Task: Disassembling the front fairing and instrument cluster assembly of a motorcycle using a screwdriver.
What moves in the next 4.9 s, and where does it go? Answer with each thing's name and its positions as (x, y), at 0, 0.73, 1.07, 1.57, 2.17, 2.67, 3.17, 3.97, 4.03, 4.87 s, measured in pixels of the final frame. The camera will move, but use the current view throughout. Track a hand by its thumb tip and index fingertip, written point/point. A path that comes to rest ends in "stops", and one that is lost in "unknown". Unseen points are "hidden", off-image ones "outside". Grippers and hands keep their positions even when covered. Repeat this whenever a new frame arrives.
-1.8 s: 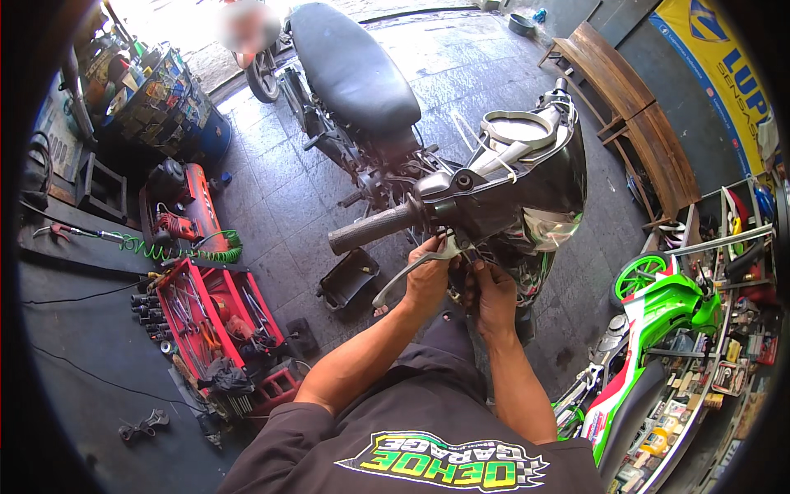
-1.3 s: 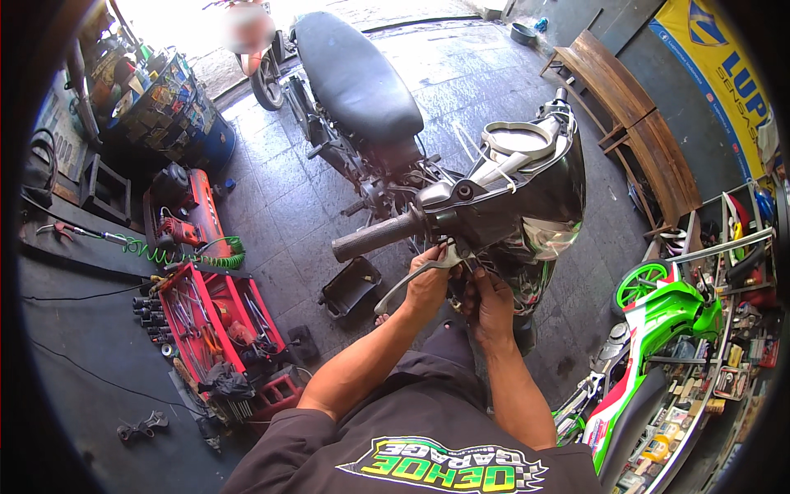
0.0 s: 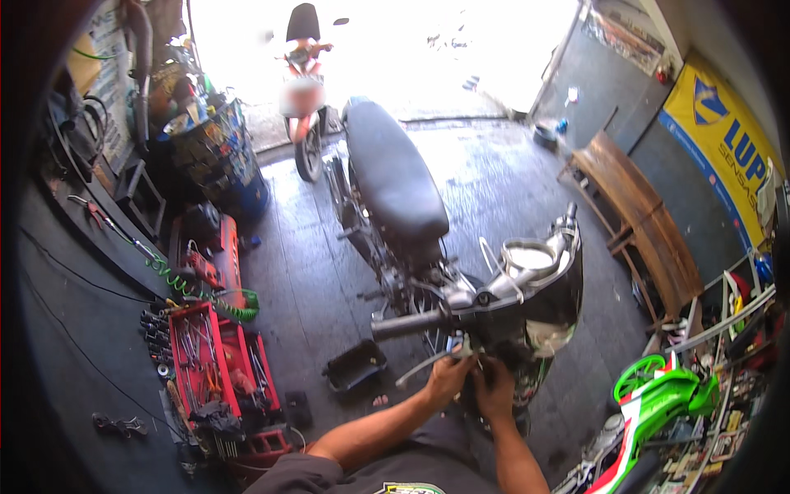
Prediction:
screwdriver: (481, 368) (483, 365) (487, 367) (491, 365) (492, 366) (476, 373) (486, 413) (574, 376) (573, 365) (553, 295)
left hand: (473, 353)/(480, 359) (477, 352)/(485, 352) (478, 352)/(484, 350) (480, 354)/(482, 350) (474, 350)/(477, 346) (465, 348)/(470, 342) (445, 379)/(453, 381) (575, 355)/(576, 364) (573, 341)/(575, 350) (544, 297)/(544, 303)
right hand: (479, 367)/(481, 360) (477, 367)/(483, 358) (481, 368)/(482, 361) (482, 365)/(485, 358) (480, 362)/(480, 359) (474, 376)/(473, 372) (491, 424)/(483, 426) (580, 381)/(570, 385) (577, 369)/(567, 374) (562, 291)/(561, 280)

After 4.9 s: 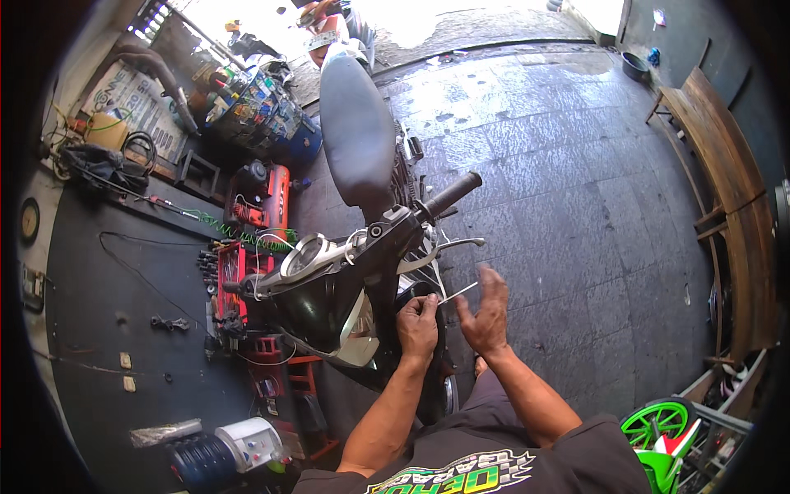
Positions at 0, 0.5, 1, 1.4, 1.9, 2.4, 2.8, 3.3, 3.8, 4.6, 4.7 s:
screwdriver: (456, 295) (434, 279) (428, 283) (431, 279) (426, 274) (445, 259) (440, 288) (436, 291) (435, 292) (449, 283) (447, 279)
left hand: (432, 295)/(437, 302) (421, 309)/(431, 302) (424, 288)/(421, 284) (421, 268)/(417, 263) (417, 265)/(413, 262) (418, 261)/(424, 262) (435, 296)/(441, 297) (435, 300)/(434, 297) (430, 297)/(433, 296) (434, 291)/(449, 284) (442, 280)/(439, 283)
right hand: (462, 296)/(470, 280) (446, 275)/(443, 269) (430, 265)/(423, 257) (431, 267)/(422, 258) (420, 269)/(414, 260) (449, 256)/(447, 257) (437, 269)/(433, 275) (425, 272)/(422, 279) (424, 272)/(417, 280) (435, 273)/(430, 280) (438, 269)/(435, 276)

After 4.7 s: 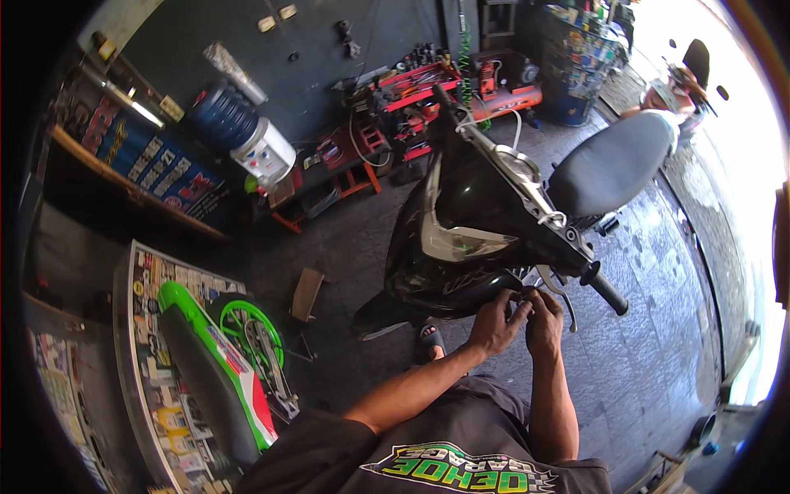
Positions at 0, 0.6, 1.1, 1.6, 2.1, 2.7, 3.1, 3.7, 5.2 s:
screwdriver: (525, 304) (534, 289) hidden hidden hidden (522, 317) (522, 332) (585, 292) (485, 255)
left hand: (525, 300)/(518, 297) (527, 275)/(528, 290) (560, 283)/(556, 278) (563, 281)/(560, 282) (561, 278)/(560, 283) (542, 272)/(552, 274) (518, 279)/(521, 294) (500, 316)/(504, 321) (394, 343)/(407, 332)
right hand: (532, 293)/(523, 292) (545, 286)/(537, 286) (547, 288)/(541, 279) (541, 303)/(539, 286) (541, 293)/(535, 296) (522, 305)/(520, 312) (520, 342)/(521, 345) (579, 295)/(581, 285) (490, 272)/(483, 268)

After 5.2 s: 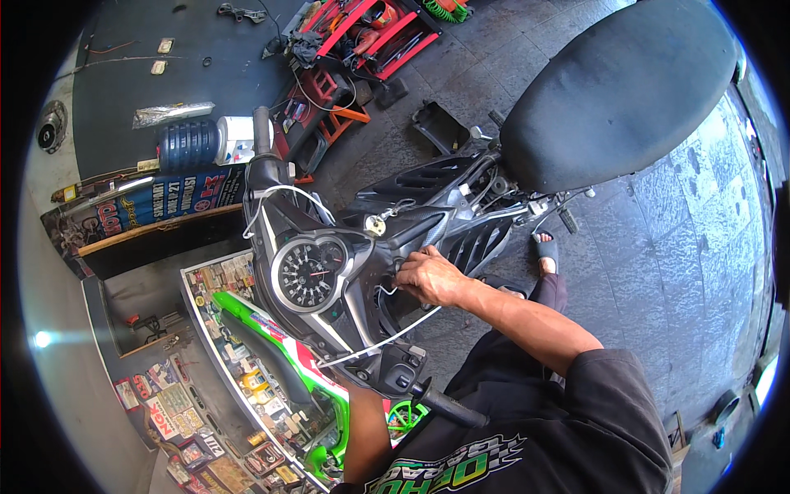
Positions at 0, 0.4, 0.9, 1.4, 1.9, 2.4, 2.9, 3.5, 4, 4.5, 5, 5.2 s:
screwdriver: (402, 267) (398, 268) (398, 277) hidden hidden hidden (411, 276) (400, 284) (404, 292) (405, 293) (400, 290) (394, 288)
left hand: (331, 351)/(350, 333) (336, 351)/(354, 335) (350, 355)/(368, 337) (393, 352)/(413, 351) (448, 320)/(465, 309) (427, 310)/(438, 307) (441, 318)/(443, 323) (427, 319)/(434, 321) (421, 312)/(432, 321) (425, 320)/(432, 319) (419, 313)/(427, 320) (425, 307)/(428, 318)
right hand: (405, 290)/(398, 285) (405, 288)/(397, 283) (404, 288)/(397, 283) (431, 271)/(422, 266) (445, 215)/(431, 209) (483, 271)/(480, 266) (410, 290)/(415, 287) (398, 295)/(400, 294) (411, 302)/(419, 308) (409, 308)/(426, 300) (402, 304)/(415, 295) (395, 299)/(401, 294)

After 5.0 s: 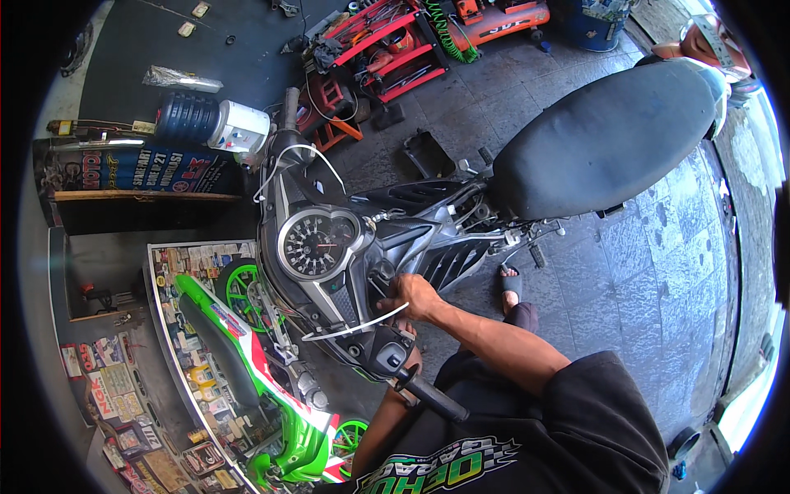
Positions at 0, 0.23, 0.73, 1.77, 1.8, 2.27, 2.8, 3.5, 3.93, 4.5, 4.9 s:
screwdriver: (380, 291) (377, 288) (374, 280) (427, 352) (418, 356) (336, 354) (371, 271) (412, 177) (379, 203) (334, 240) (325, 218)
left hand: (396, 316)/(402, 325) (404, 310)/(406, 322) (401, 309)/(404, 321) (425, 331)/(436, 341) (417, 332)/(428, 342) (311, 344)/(317, 347) (257, 276)/(265, 275) (267, 215)/(267, 219) (284, 160)/(284, 165) (348, 120)/(346, 124) (357, 178)/(356, 183)
right hand: (381, 305)/(393, 299) (377, 298)/(381, 296) (369, 279)/(377, 279) (427, 360)/(435, 354) (416, 365)/(424, 357) (336, 351)/(337, 357) (294, 268)/(289, 270) (413, 180)/(406, 179) (398, 185)/(397, 187) (337, 235)/(337, 238) (326, 213)/(331, 211)

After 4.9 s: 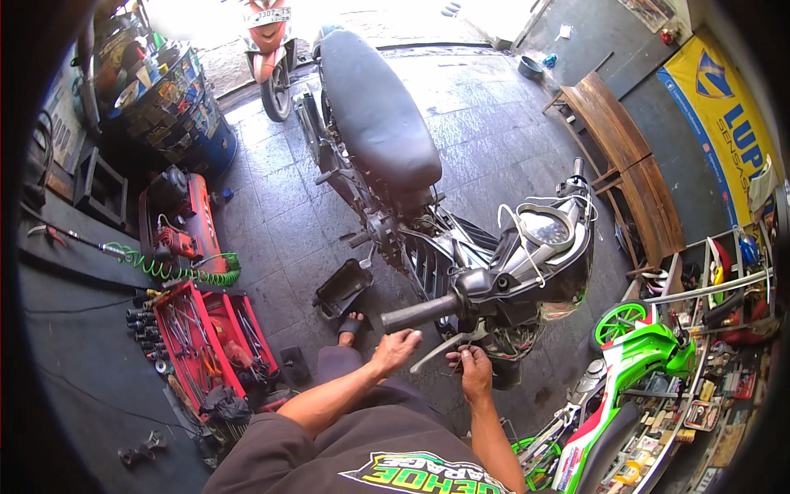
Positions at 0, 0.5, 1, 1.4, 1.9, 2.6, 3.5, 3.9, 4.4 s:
screwdriver: (467, 351) (457, 326) (461, 343) hidden hidden hidden hidden (579, 304) hidden
black motorcycle handlebar assembly with headlight fairing and speedometer: (548, 253) (548, 253) (548, 253) (572, 298) (563, 271) (601, 282) (539, 271) (529, 253) (532, 264)
left hand: (416, 333)/(416, 341) (437, 324)/(432, 339) (435, 315)/(432, 321) (460, 310)/(457, 332) (442, 308)/(448, 325) (416, 326)/(424, 339) (432, 355)/(434, 361) (461, 324)/(477, 306) (458, 321)/(472, 296)
right hand: (463, 351)/(457, 349) (462, 326)/(459, 321) (464, 343)/(459, 342) (578, 367)/(568, 357) (578, 331)/(570, 319) (597, 351)/(589, 343) (592, 311)/(576, 300) (590, 285)/(576, 292) (586, 243)/(582, 230)

